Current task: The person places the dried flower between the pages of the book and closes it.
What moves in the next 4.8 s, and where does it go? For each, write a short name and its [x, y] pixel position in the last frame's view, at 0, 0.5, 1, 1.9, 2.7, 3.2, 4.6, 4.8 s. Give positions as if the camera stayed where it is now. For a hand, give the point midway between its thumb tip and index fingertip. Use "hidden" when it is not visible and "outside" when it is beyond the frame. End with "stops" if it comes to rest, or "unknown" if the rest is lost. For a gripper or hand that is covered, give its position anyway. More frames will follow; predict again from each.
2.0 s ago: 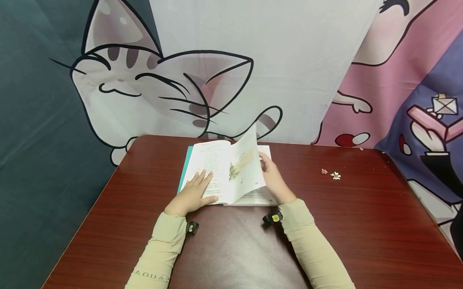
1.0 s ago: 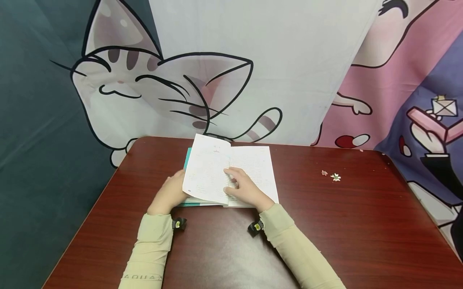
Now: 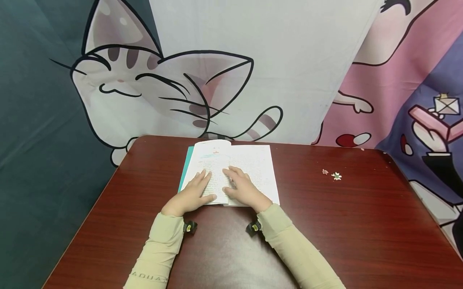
small pink dried flower: [325, 172] [325, 172] [325, 172] [325, 172] [323, 173] [323, 172] [296, 156] [288, 156]
right hand: [222, 179] [227, 176] [265, 165] [328, 165] [327, 176] [326, 176] [299, 158] [292, 157]

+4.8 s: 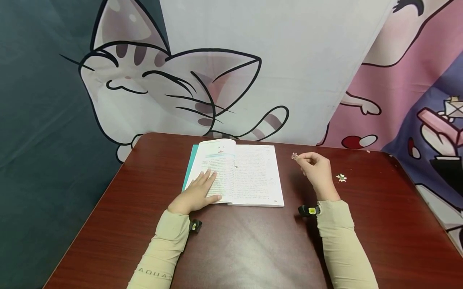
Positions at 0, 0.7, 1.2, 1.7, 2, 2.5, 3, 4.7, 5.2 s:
small pink dried flower: [294, 157] [260, 166] [245, 166] [242, 167] [241, 168] [240, 168] [240, 168] [240, 168] hidden
right hand: [297, 158] [263, 168] [248, 169] [245, 170] [244, 169] [258, 169] [280, 173] unknown

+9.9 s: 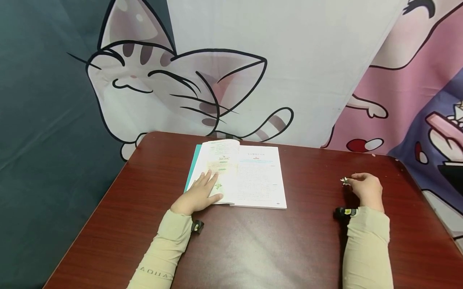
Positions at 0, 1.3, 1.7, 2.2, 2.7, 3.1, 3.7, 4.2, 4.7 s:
white dried flower: [345, 181] [342, 177] [328, 172] [310, 169] [295, 169] [281, 170] [253, 173] [247, 172] [246, 172]
right hand: [353, 180] [347, 182] [332, 176] [315, 172] [300, 171] [285, 172] [256, 175] [249, 174] [249, 171]

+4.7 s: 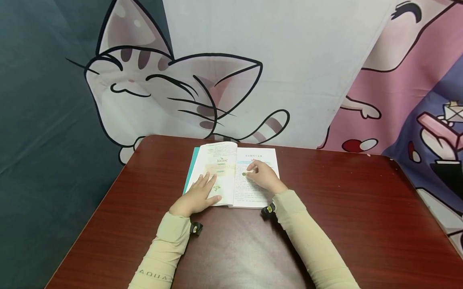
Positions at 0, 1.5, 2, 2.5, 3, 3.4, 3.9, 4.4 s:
illustrated paperback book: [234, 176] [234, 176] [236, 173] [235, 171] [239, 171] [250, 173] [257, 172] [256, 176]
left hand: [217, 187] [206, 177] [189, 169] [188, 165] [202, 158] [232, 174] [247, 193] [248, 203]
right hand: [246, 173] [226, 191] [229, 188] [226, 187] [237, 164] [255, 153] [272, 159] [268, 176]

